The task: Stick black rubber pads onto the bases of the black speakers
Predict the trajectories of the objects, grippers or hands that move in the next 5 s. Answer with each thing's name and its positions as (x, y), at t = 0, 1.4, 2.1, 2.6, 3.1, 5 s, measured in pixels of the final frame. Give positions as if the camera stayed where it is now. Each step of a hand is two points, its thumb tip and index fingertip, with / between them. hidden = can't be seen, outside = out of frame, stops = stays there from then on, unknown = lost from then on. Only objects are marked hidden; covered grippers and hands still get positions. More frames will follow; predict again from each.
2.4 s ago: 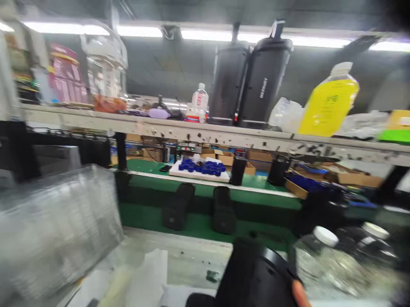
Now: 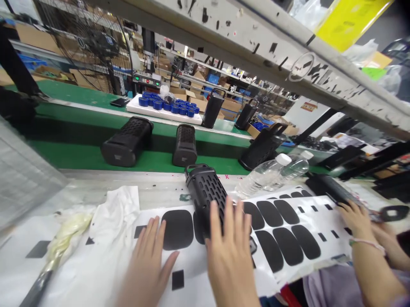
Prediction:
black perforated speaker with handle: (215, 205) (219, 214) (219, 214) (219, 214) (219, 214) (239, 210)
black rubber pad with square cutout: (177, 229) (172, 228) (173, 227) (177, 257) hidden (317, 216)
left hand: (174, 252)/(165, 222) (163, 246)/(156, 225) (166, 247)/(158, 219) (149, 253)/(149, 221) unknown
right hand: (209, 233)/(208, 203) (189, 229)/(183, 222) (191, 229)/(181, 225) (191, 277)/(175, 278) unknown

